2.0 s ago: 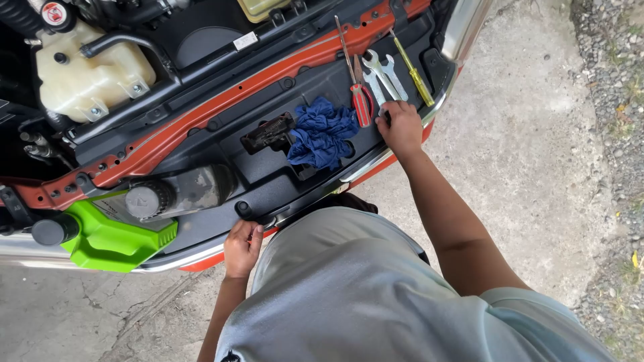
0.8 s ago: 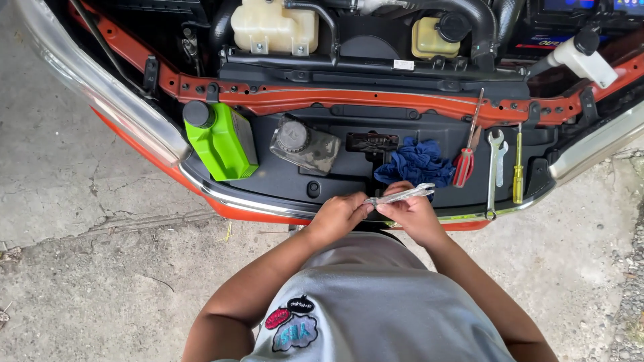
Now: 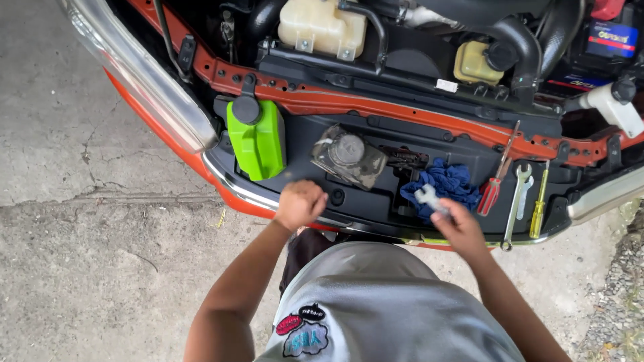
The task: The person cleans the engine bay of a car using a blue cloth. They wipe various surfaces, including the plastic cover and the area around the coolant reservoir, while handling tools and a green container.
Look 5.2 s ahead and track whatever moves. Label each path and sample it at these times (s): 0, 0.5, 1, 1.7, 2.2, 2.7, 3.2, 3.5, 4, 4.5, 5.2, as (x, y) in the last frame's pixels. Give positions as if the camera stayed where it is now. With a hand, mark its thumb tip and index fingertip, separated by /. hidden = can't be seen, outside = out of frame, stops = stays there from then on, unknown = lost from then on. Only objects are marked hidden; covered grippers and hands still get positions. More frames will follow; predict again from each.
short silver double open-end wrench: (435, 203) (392, 95) (362, 62) (374, 69) (371, 74) (391, 109) (384, 104) (367, 102) (436, 137) (522, 218) (503, 197)
left hand: (328, 196)/(317, 200) (320, 177)/(310, 185) (319, 176)/(311, 184) (318, 175)/(309, 184) (319, 176)/(311, 184) (322, 179)/(312, 186) (320, 178)/(312, 185) (319, 176)/(310, 184) (319, 183)/(308, 190) (323, 198)/(317, 203) (337, 228)/(331, 232)
right hand: (430, 220)/(435, 205) (388, 104)/(395, 92) (366, 69)/(366, 59) (377, 81)/(379, 64) (379, 87)/(377, 72) (392, 120)/(395, 101) (385, 114)/(387, 100) (370, 111)/(370, 98) (437, 148)/(440, 134) (516, 228)/(529, 220) (516, 218)/(519, 204)

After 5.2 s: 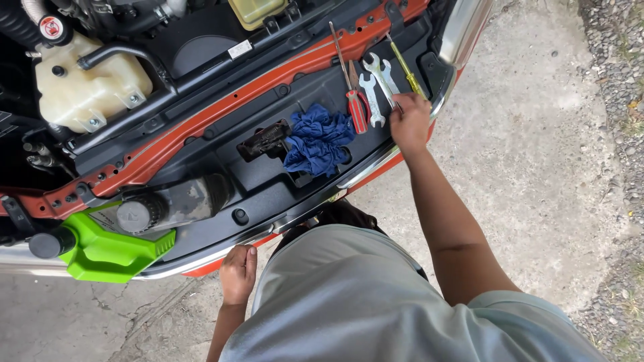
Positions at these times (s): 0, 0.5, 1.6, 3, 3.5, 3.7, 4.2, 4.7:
yellow screwdriver: (408, 70) (407, 71) (322, 165) (379, 69) (348, 74) (339, 83) (351, 77) (444, 61)
left hand: (250, 250)/(253, 254) (260, 235)/(262, 239) (275, 183)/(275, 184) unknown
right hand: (400, 109)/(393, 96) (423, 101)/(424, 85) (350, 154)/(336, 151) (357, 72)/(359, 60) (321, 82)/(318, 71) (310, 91)/(307, 79) (327, 83)/(328, 70) (427, 70)/(437, 54)

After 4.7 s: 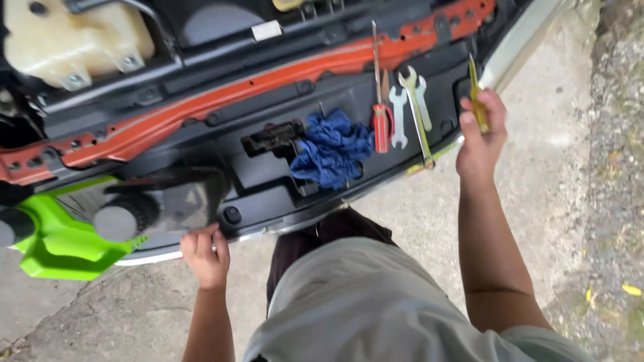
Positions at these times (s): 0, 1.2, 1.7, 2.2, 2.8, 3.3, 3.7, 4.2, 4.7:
yellow screwdriver: (477, 99) (435, 82) (433, 74) (429, 83) stops
blue cloth: (331, 149) (331, 149) (331, 149) (326, 146) (312, 72) (295, 75) (192, 106) (168, 104) (177, 99)
left hand: (212, 229)/(214, 225) (216, 214)/(211, 222) (215, 214)/(214, 216) (217, 218)/(214, 224) (219, 220)/(216, 225) (219, 221)/(214, 238) (216, 221)/(213, 235) (209, 221)/(209, 232) (220, 225)/(216, 230)
right hand: (464, 110)/(478, 96) (440, 109)/(440, 94) (428, 108)/(423, 94) (322, 179)/(318, 155) (308, 79)/(312, 42) (287, 70)/(286, 46) (191, 111)/(178, 90) (167, 120)/(147, 107) (193, 119)/(169, 102)

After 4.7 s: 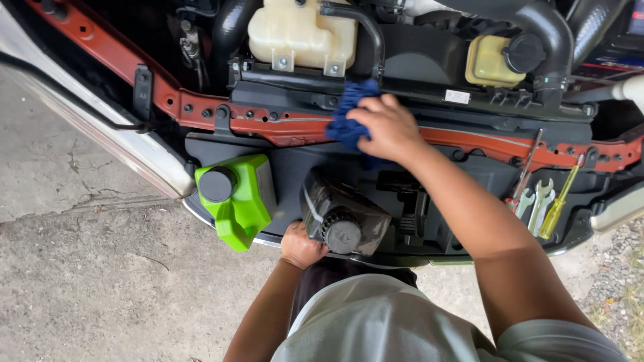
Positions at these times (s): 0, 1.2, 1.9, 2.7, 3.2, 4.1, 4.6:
yellow screwdriver: (560, 199) (560, 199) (560, 199) (560, 199) (560, 199) (561, 204) (578, 212)
blue cloth: (354, 115) (445, 134) (455, 139) stops
long silver combination wrench: (536, 211) (536, 211) (536, 211) (536, 211) (532, 225) stops
left hand: (325, 235)/(319, 238) (339, 231)/(324, 233) (327, 232)/(316, 241) (326, 232)/(321, 232) (325, 233)/(321, 231) (426, 258)/(429, 259) (340, 236)/(339, 238)
right hand: (363, 140)/(352, 116) (448, 137)/(453, 119) (334, 68)/(336, 66) (475, 154)/(478, 145) (525, 261)/(531, 256) (538, 226)/(551, 225) (572, 231)/(566, 229)

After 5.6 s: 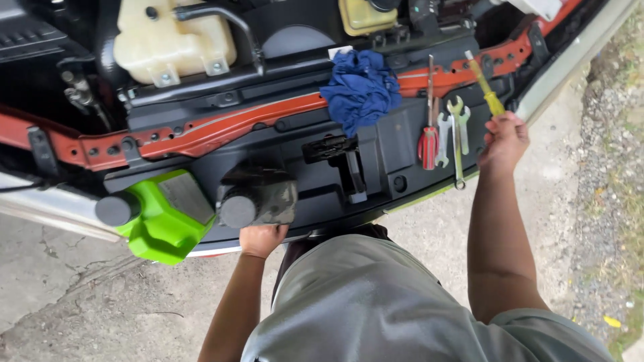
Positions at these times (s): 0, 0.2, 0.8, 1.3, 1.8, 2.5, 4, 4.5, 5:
yellow screwdriver: (486, 88) (464, 105) stops
red-handled screwdriver: (430, 123) (430, 123) (442, 116) (426, 110) (389, 50) (272, 68) (401, 129) (384, 125) (384, 125)
left hand: (285, 212)/(277, 229) (286, 213)/(279, 223) (285, 218)/(278, 228) (285, 217)/(281, 223) (278, 217)/(278, 218) (278, 217)/(278, 220) outside unknown
right hand: (498, 114)/(506, 112) (476, 128)/(482, 125) (451, 136)/(450, 130) (410, 129)/(430, 109) (396, 97)/(402, 76) (295, 74)/(277, 71) (399, 147)/(406, 132) (463, 161)/(465, 154) (470, 180)/(470, 171)

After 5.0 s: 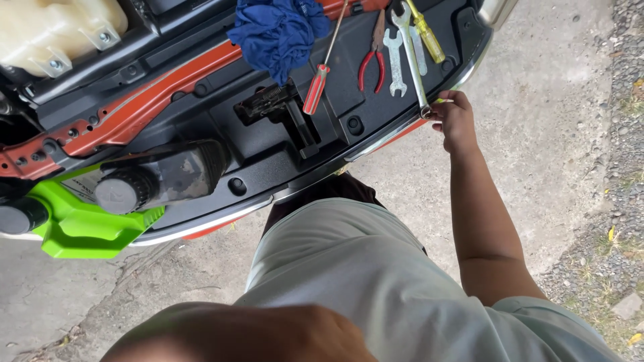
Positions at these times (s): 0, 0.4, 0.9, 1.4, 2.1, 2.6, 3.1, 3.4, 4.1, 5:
short silver double open-end wrench: (395, 62) (395, 62) (395, 62) (390, 58) (301, 132) (333, 83) (342, 79) (313, 103) (232, 65) (108, 38)
red-handled screwdriver: (325, 63) (325, 63) (325, 63) (325, 63) (325, 63) (329, 58) (354, 46) (340, 78) stops
right hand: (438, 106)/(438, 95) (420, 103)/(424, 96) (407, 89)/(411, 82) (386, 96)/(399, 77) (321, 151)/(314, 123) (428, 74)/(434, 53) (406, 83)/(413, 61) (347, 110)/(335, 97) (242, 81)/(230, 59) (121, 34)/(109, 31)

